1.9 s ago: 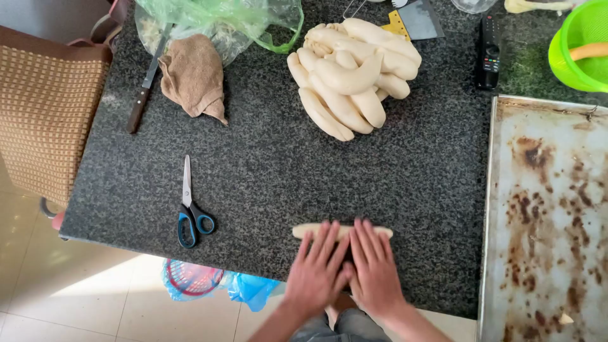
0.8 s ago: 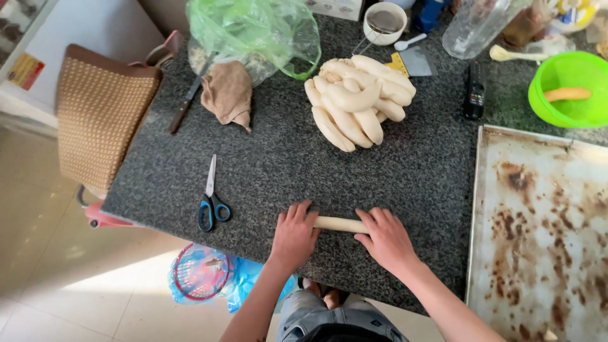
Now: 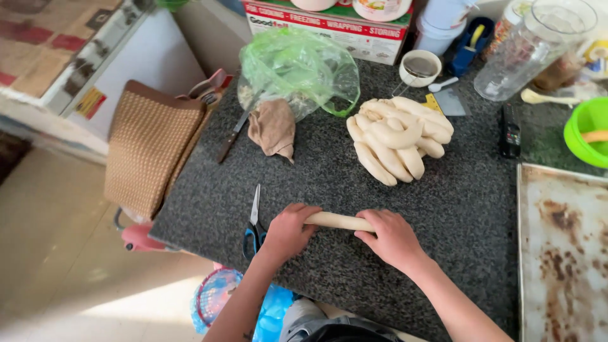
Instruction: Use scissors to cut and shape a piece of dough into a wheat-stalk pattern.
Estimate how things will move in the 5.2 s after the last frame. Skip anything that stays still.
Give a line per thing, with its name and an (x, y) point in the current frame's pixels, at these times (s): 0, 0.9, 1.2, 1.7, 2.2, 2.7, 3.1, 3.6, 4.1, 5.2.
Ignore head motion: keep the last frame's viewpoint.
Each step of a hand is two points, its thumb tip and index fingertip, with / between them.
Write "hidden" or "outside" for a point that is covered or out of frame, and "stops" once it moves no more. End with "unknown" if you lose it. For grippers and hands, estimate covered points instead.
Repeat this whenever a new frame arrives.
rolled strip of dough: (336, 220) (332, 220) (337, 216) (334, 202) (331, 228) (322, 227) (317, 203) (312, 206) (314, 206) (311, 211)
blue and black scissors: (255, 223) (255, 223) (255, 223) (255, 223) (255, 223) (255, 223) (255, 223) (255, 223) (252, 206) (318, 187)
left hand: (316, 228)/(322, 212) (330, 196)/(326, 174) (330, 194)/(336, 174) (336, 169)/(333, 144) (301, 227)/(304, 196) (295, 228)/(304, 203) (288, 199)/(293, 189) (268, 203)/(273, 180) (251, 220)/(238, 202) (297, 198)/(306, 174)
right hand: (358, 233)/(358, 218) (330, 192)/(341, 171) (332, 196)/(342, 176) (341, 171)/(351, 154) (349, 239)/(359, 208) (337, 232)/(342, 218) (328, 204)/(332, 200) (333, 212)/(335, 201) (341, 215)/(345, 203) (340, 193)/(335, 187)

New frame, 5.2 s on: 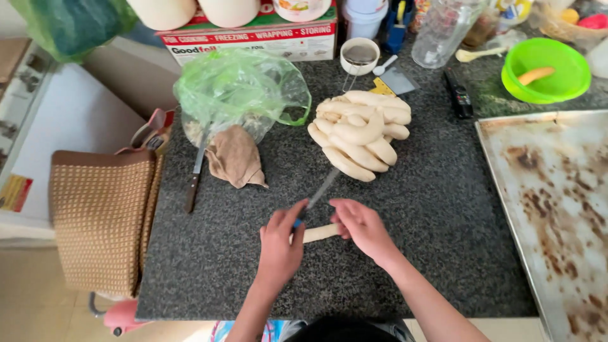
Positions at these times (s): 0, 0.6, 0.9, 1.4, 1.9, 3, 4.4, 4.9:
rolled strip of dough: (312, 235) (312, 235) (312, 235) (312, 235) (316, 226) (318, 225) (319, 219) (315, 221)
blue and black scissors: (308, 207) (329, 213) (311, 207) (319, 228) (326, 229) (330, 237) (309, 236) (311, 237)
left hand: (301, 230)/(300, 203) (309, 235)/(313, 197) (305, 224)/(302, 196) (305, 219)/(303, 212) (312, 220)/(310, 220) (309, 228)/(313, 236) (289, 234)/(295, 227) (296, 225)/(298, 214)
right hand: (341, 207)/(332, 204) (333, 199)/(321, 199) (359, 199)/(356, 195) (360, 216)/(358, 211) (358, 216)/(357, 213) (365, 215)/(365, 212) (368, 224)/(357, 205) (355, 212)/(352, 209)

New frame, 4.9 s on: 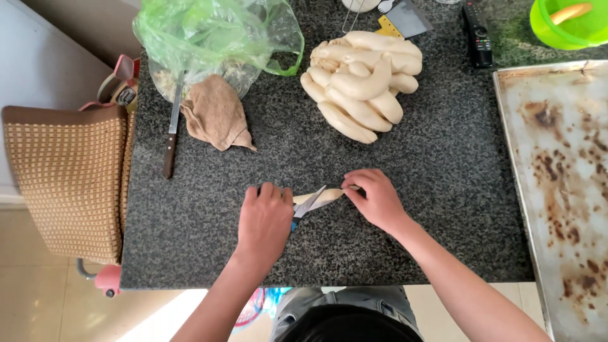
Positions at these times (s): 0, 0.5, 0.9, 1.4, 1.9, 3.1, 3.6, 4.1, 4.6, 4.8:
blue and black scissors: (298, 212) (310, 208) (312, 208) (314, 207) (308, 210) (296, 215) (296, 214) (311, 206) stops
left hand: (280, 204)/(282, 192) (299, 197)/(297, 193) (294, 202)/(291, 202) (293, 207)/(292, 212) (284, 207)/(289, 217) (270, 219)/(275, 219) (275, 207)/(281, 196) (296, 196)/(293, 188) (296, 202)/(289, 208) (294, 202)/(291, 212)
right hand: (347, 188)/(344, 185) (349, 192)/(347, 190) (347, 192)/(345, 192) (342, 198)/(341, 188) (347, 188)/(348, 184) (347, 202)/(347, 178) (350, 201)/(345, 185) (348, 197)/(341, 190) (343, 198)/(340, 187) (336, 199)/(334, 187)

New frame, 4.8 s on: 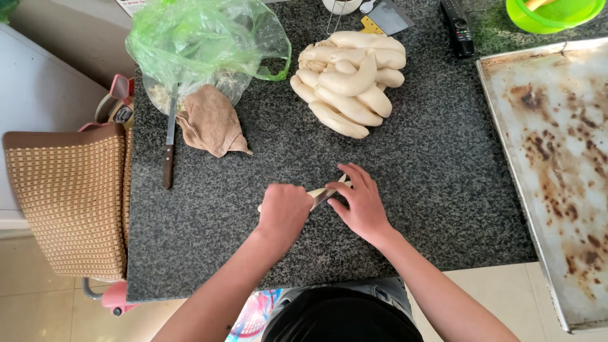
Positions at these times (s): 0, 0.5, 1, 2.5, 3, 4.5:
blue and black scissors: (313, 205) (309, 212) (312, 211) (304, 205) (305, 207) (292, 214)
left hand: (291, 204)/(288, 214) (283, 211)/(288, 221) (285, 210)/(291, 222) (287, 200)/(288, 188) (283, 205)/(284, 211) (267, 215)/(271, 219)
right hand: (332, 198)/(329, 185) (345, 193)/(349, 190) (348, 191)/(354, 193) (339, 192)/(331, 189) (335, 194)/(331, 189) (333, 200)/(332, 178)

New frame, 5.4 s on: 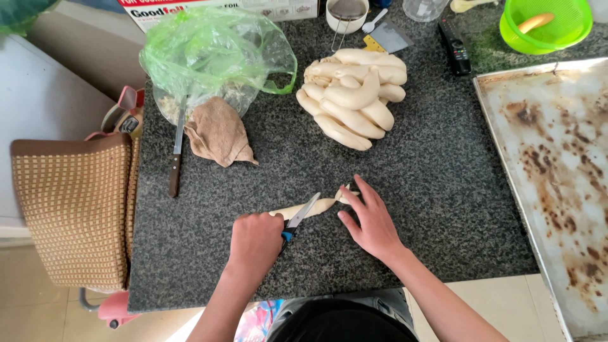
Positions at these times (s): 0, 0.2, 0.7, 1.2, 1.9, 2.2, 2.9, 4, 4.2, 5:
blue and black scissors: (294, 222) (295, 221) (298, 210) (306, 161) (286, 154) (281, 177) (296, 222) (310, 214) (313, 213) (310, 222)
left hand: (267, 228)/(272, 231) (268, 224)/(274, 225) (271, 209)/(274, 205) (290, 174)/(288, 157) (283, 172)/(265, 150) (266, 194)/(263, 168) (278, 214)/(275, 210) (286, 212)/(284, 220) (287, 213)/(285, 223) (284, 220)/(288, 229)
right hand: (340, 212)/(339, 189) (351, 199)/(350, 178) (365, 186)/(364, 176) (408, 130)/(406, 124) (414, 107)/(411, 102) (383, 144)/(383, 140) (342, 210)/(337, 204) (337, 202)/(331, 200) (335, 204)/(330, 196) (345, 208)/(350, 208)

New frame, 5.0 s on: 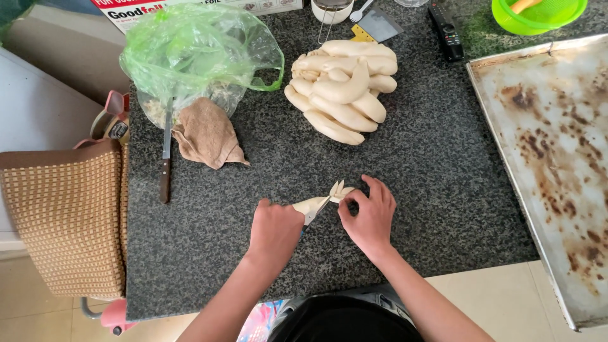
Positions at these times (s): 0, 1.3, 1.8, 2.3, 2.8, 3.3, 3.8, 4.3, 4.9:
blue and black scissors: (308, 219) (285, 220) (295, 219) (302, 213) (308, 211) (296, 220) (292, 222) (289, 219) (288, 218)
left hand: (281, 220)/(285, 228) (259, 218)/(265, 219) (276, 214)/(281, 197) (279, 208)/(278, 212) (282, 215)/(281, 225) (270, 220)/(277, 231) (266, 222)/(273, 232) (262, 219)/(267, 233) (261, 220)/(268, 232)
right hand: (343, 204)/(347, 203) (351, 200)/(356, 197) (334, 201)/(326, 198) (332, 200)/(326, 198) (325, 208)/(324, 196) (330, 195)/(331, 190) (331, 190)/(334, 180) (328, 212)/(320, 198) (329, 214)/(323, 193)

